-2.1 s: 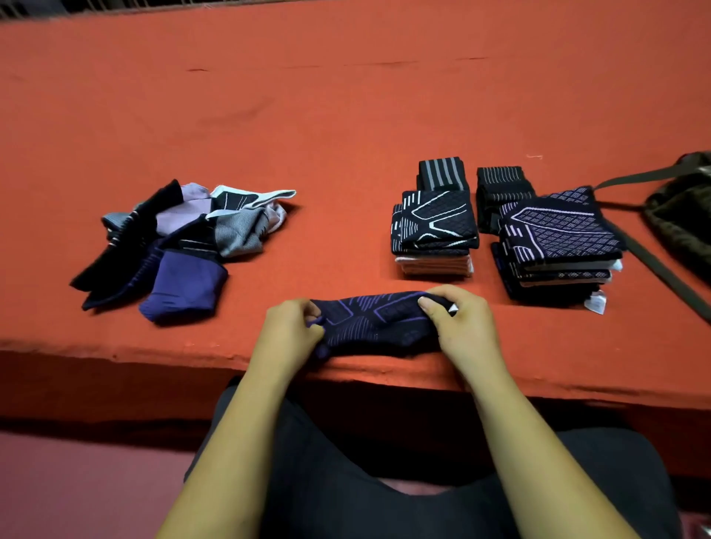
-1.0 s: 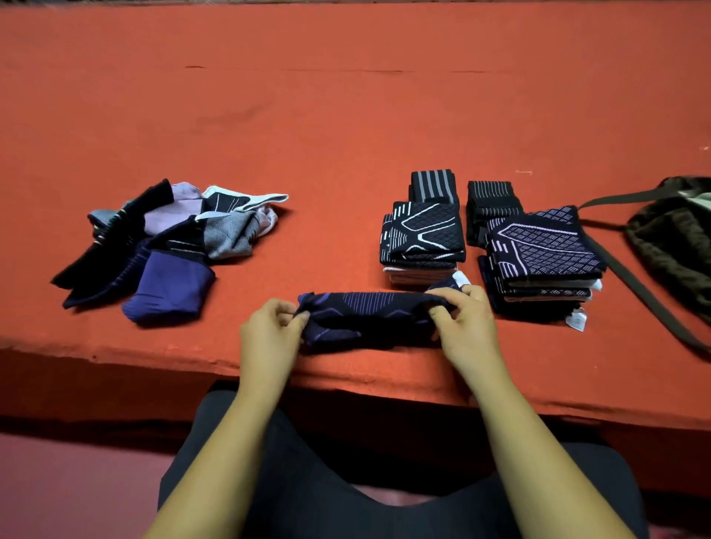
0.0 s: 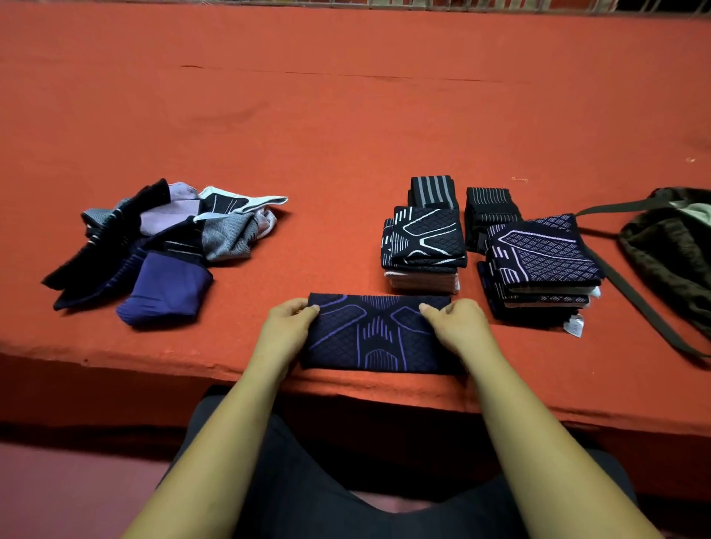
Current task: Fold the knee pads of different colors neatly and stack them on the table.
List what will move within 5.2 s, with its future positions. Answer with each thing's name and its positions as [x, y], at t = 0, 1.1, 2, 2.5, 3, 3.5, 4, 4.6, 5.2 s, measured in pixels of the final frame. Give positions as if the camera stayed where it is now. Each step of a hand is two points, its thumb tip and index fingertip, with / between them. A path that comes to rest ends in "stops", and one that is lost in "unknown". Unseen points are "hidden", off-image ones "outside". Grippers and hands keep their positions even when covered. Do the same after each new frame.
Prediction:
navy knee pad with purple pattern: [378, 333] [387, 329] [421, 330] [415, 296] [431, 221] [427, 235] stops
navy knee pad with purple lining: [166, 290] [166, 290] [166, 290] [166, 290] [166, 290] [166, 290] [168, 285] [271, 308] [322, 324]
left hand: [317, 307]/[326, 314] [359, 318]/[361, 307] [398, 350]/[404, 310] [388, 297]/[390, 288] [398, 220]/[395, 211] [315, 230]/[319, 233] [162, 296]/[148, 291] [256, 308]/[264, 293] [314, 298]/[308, 288]
right hand: [422, 304]/[445, 328] [407, 312]/[397, 308] [442, 309]/[455, 320] [432, 261]/[438, 278] [463, 213]/[466, 208] [388, 198]/[385, 191] [199, 295]/[208, 280] [299, 307]/[317, 268] [355, 315]/[347, 312]

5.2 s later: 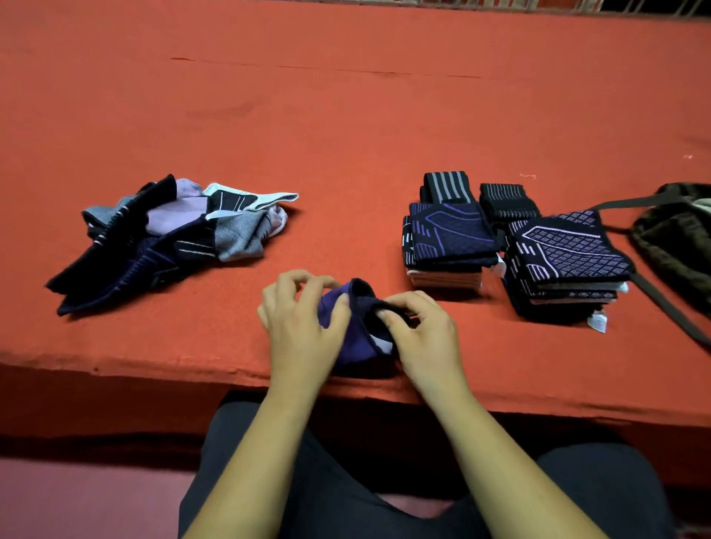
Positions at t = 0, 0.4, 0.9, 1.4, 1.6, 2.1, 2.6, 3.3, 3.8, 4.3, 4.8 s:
navy knee pad with purple lining: [358, 326] [356, 332] [390, 283] [398, 309] [397, 304] [399, 299] [404, 323] [396, 335] [398, 330] [388, 320] [399, 331]
left hand: [344, 298]/[336, 288] [344, 294]/[349, 301] [312, 294]/[325, 283] [359, 317]/[339, 266] [362, 320]/[363, 282] [355, 321]/[357, 307] [344, 269]/[344, 269] [353, 314]/[332, 308] [326, 288]/[321, 307] [319, 295]/[329, 289] [340, 308]/[348, 299]
right hand: [386, 315]/[379, 312] [373, 316]/[363, 303] [475, 262]/[475, 252] [456, 319]/[460, 309] [422, 336]/[425, 294] [422, 314]/[418, 320] [434, 291]/[440, 309] [458, 307]/[458, 315] [471, 301]/[469, 312] [466, 309]/[467, 300] [466, 311]/[468, 304]

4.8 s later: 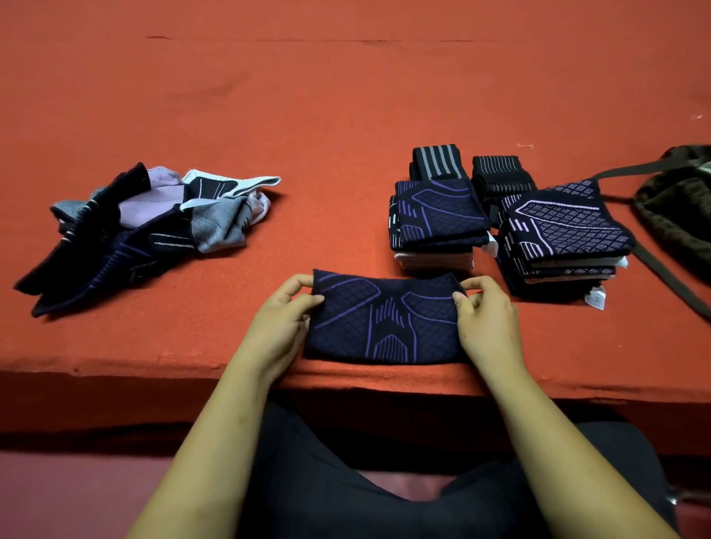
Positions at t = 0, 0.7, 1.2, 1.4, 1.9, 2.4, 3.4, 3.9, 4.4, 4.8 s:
navy knee pad with purple lining: [387, 319] [404, 310] [429, 318] [429, 320] [426, 318] [343, 287] [328, 236] stops
navy knee pad with purple pattern: [114, 263] [114, 263] [114, 263] [114, 263] [114, 263] [114, 263] [81, 276] [150, 225] [147, 219] [292, 251]
left hand: [324, 298]/[331, 288] [370, 287]/[376, 278] [419, 333]/[414, 289] [424, 340]/[417, 296] [416, 304]/[395, 297] [319, 266]/[336, 257] [164, 227]/[160, 210] [165, 245]/[164, 249] [172, 189]/[188, 163] [292, 272]/[301, 253]
right hand: [458, 294]/[459, 287] [428, 275]/[407, 290] [455, 315]/[447, 317] [440, 296]/[464, 322] [456, 300]/[467, 311] [380, 277]/[386, 299] [265, 213]/[274, 195] [199, 248]/[198, 191] [204, 212]/[214, 158] [329, 216]/[340, 211]

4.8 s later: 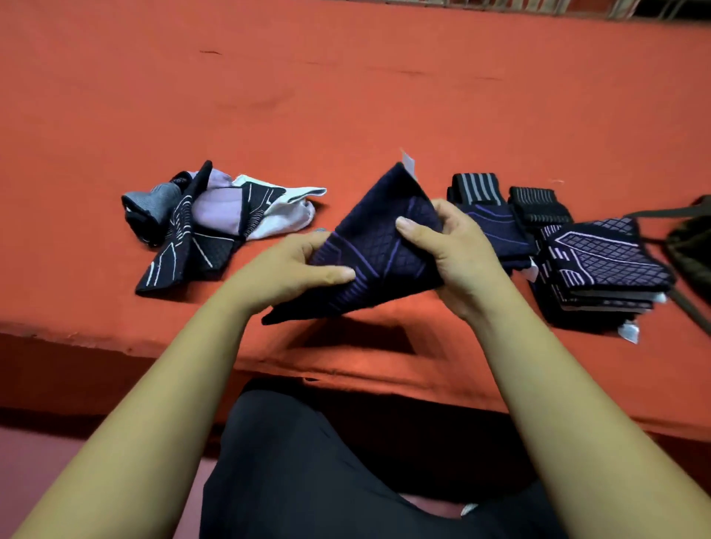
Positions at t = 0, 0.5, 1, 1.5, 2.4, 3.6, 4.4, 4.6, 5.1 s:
navy knee pad with purple pattern: [367, 253] [422, 307] [422, 325] [477, 338] [478, 336] [372, 239] [369, 237] [358, 231] [371, 236]
black knee pad with gray lining: [263, 228] [263, 228] [263, 228] [263, 228] [263, 228] [263, 228] [263, 228] [263, 228] [291, 262]
left hand: [350, 274]/[358, 258] [364, 276]/[361, 276] [349, 290]/[353, 297] [470, 298]/[462, 296] [455, 328]/[456, 300] [362, 223]/[367, 219] [350, 216]/[340, 224] [321, 204]/[321, 206] [287, 246]/[282, 250]
right hand: [395, 226]/[401, 223] [488, 298]/[495, 308] [489, 327]/[500, 341] [505, 316]/[492, 329] [501, 331]/[503, 338] [407, 218]/[412, 212] [402, 235]/[401, 228] [388, 230]/[391, 210] [313, 254]/[324, 251]

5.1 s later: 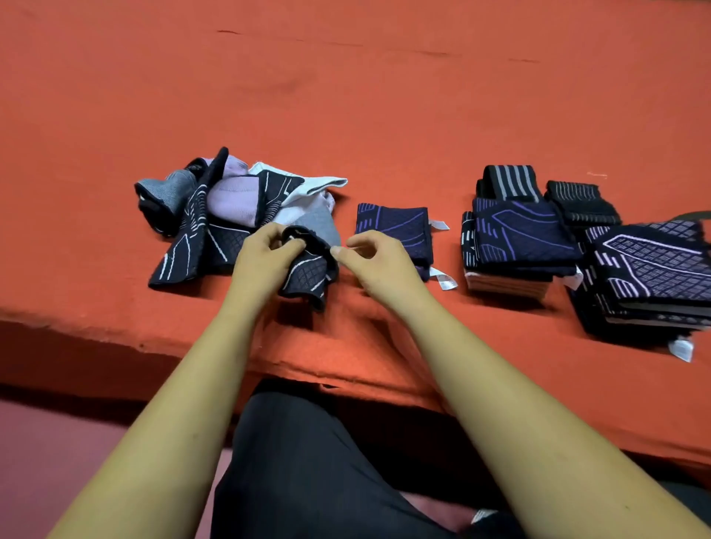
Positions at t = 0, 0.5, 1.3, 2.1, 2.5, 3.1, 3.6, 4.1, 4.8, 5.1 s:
black knee pad with gray lining: [310, 260] [386, 308] [432, 309] [435, 325] [429, 313] [441, 298] [436, 336] [444, 335] [473, 339] [488, 341]
left hand: [307, 243]/[300, 247] [359, 290]/[355, 280] [361, 296]/[369, 302] [374, 297]/[385, 302] [355, 285]/[381, 285] [357, 262]/[372, 260] [378, 316]/[376, 295] [380, 308]/[373, 310] [456, 328]/[459, 309] [472, 349]/[475, 302]
right hand: [334, 252]/[345, 249] [415, 299]/[433, 299] [487, 307]/[479, 298] [491, 321]/[493, 319] [511, 314]/[509, 306] [532, 286]/[515, 291] [521, 316]/[520, 340] [404, 327]/[412, 302] [489, 311]/[492, 322] [523, 322]/[530, 336]

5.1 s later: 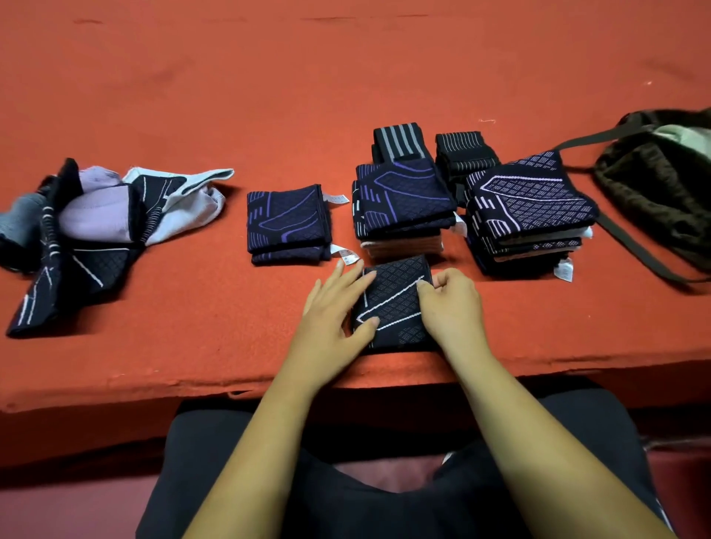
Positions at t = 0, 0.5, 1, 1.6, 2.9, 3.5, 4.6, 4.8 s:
black knee pad with gray lining: [393, 306] [389, 306] [308, 245] [287, 218] stops
light gray knee pad: [190, 182] [190, 182] [190, 182] [190, 182] [170, 183] [169, 181] [309, 314] [315, 318]
left hand: [374, 318]/[372, 271] [368, 321]/[374, 280] [279, 258]/[264, 240] [255, 223]/[261, 214] [129, 231]/[130, 221] [135, 204]/[108, 175] [230, 288]/[232, 295] [244, 283]/[261, 293]
right hand: [423, 279]/[429, 291] [417, 269]/[428, 290] [332, 201]/[342, 220] [320, 209]/[312, 198] [179, 174]/[171, 180] [114, 96]/[124, 98] [380, 280]/[391, 287] [387, 305]/[393, 286]

